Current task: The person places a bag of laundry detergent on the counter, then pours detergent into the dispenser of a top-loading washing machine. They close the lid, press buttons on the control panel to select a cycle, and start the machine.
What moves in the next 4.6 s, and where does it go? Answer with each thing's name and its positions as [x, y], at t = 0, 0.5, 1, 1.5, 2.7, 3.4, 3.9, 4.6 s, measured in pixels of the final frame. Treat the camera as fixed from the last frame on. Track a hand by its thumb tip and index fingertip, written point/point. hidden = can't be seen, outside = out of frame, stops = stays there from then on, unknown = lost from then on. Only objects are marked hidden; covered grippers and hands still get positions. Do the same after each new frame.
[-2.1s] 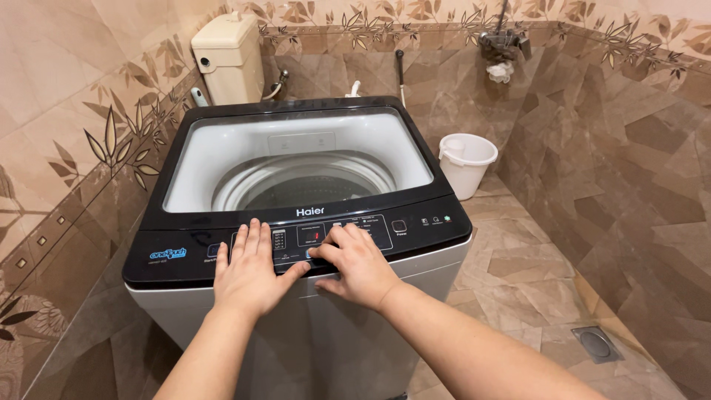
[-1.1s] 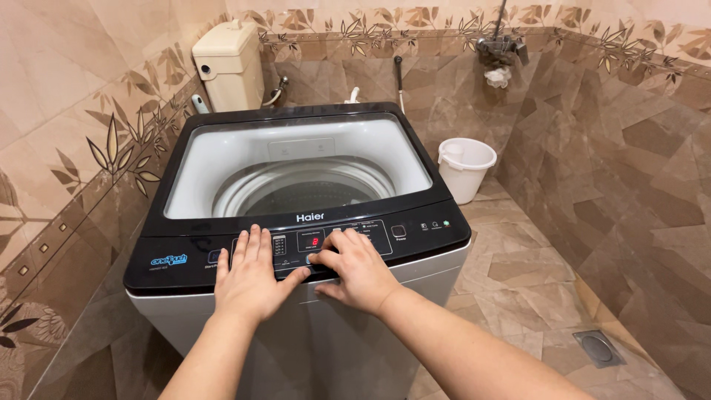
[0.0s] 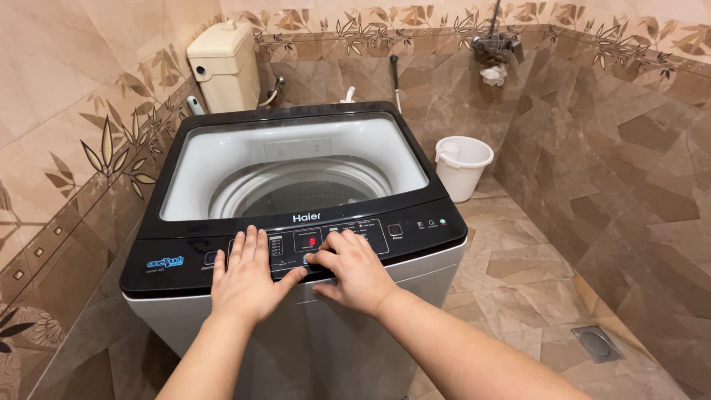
left hand: [304, 271]/[258, 229] [305, 272]/[258, 229] [264, 299]/[233, 242] [262, 304]/[232, 245] [264, 292]/[232, 243] [243, 301]/[220, 250] [248, 301]/[220, 251] [222, 304]/[205, 251]
right hand: [318, 293]/[311, 260] [317, 293]/[310, 260] [310, 293]/[305, 261] [284, 315]/[254, 267] [282, 318]/[254, 262] [285, 309]/[254, 269] [285, 321]/[260, 269] [246, 319]/[228, 265]

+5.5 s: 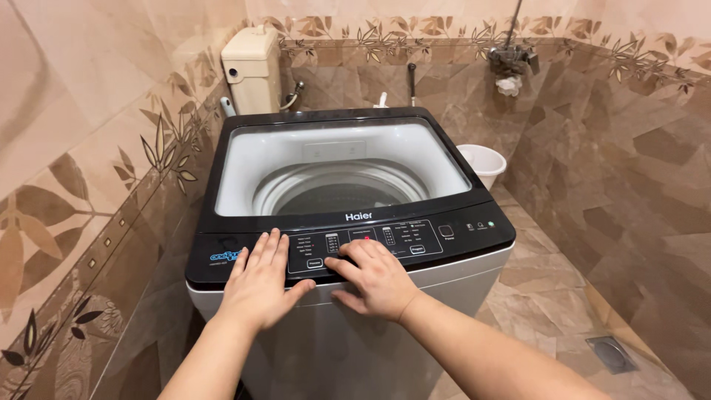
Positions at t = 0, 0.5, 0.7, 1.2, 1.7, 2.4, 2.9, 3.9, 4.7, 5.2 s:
left hand: [311, 284]/[281, 235] [284, 286]/[255, 237] [282, 288]/[253, 238] [283, 280]/[253, 240] [282, 258]/[256, 222] [291, 236]/[266, 202] [289, 221]/[263, 190] [275, 208]/[251, 177] [272, 204]/[253, 170] [273, 198]/[253, 166]
right hand: [338, 297]/[331, 262] [322, 304]/[310, 262] [304, 304]/[291, 254] [295, 296]/[276, 255] [347, 284]/[338, 253] [422, 242]/[421, 218] [436, 216]/[434, 193] [429, 198]/[433, 167] [425, 196]/[439, 155] unknown

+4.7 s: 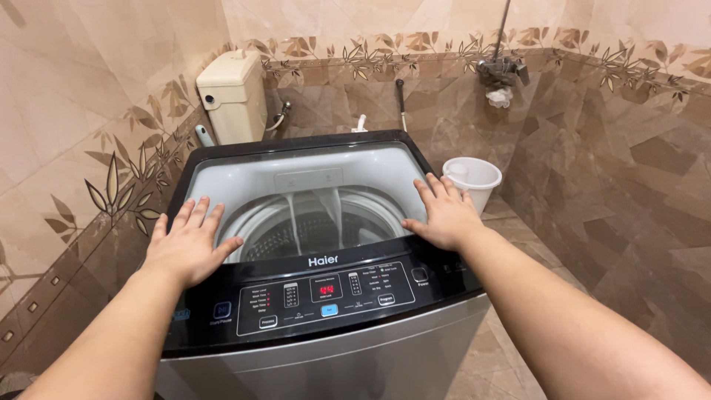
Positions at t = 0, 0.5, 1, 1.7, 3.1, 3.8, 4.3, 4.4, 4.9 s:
left hand: [239, 240]/[219, 204] [240, 234]/[219, 199] [239, 233]/[218, 199] [239, 246]/[220, 210] [238, 256]/[219, 220] [239, 254]/[220, 218] stops

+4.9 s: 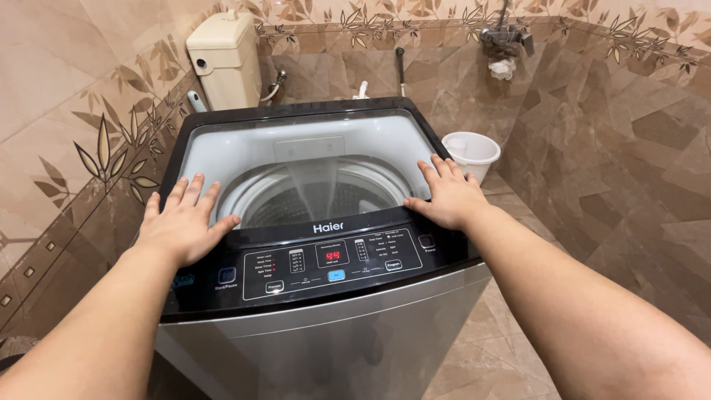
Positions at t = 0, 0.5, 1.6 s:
right hand: [406, 203]/[423, 161] [407, 201]/[423, 159] [446, 33]/outside

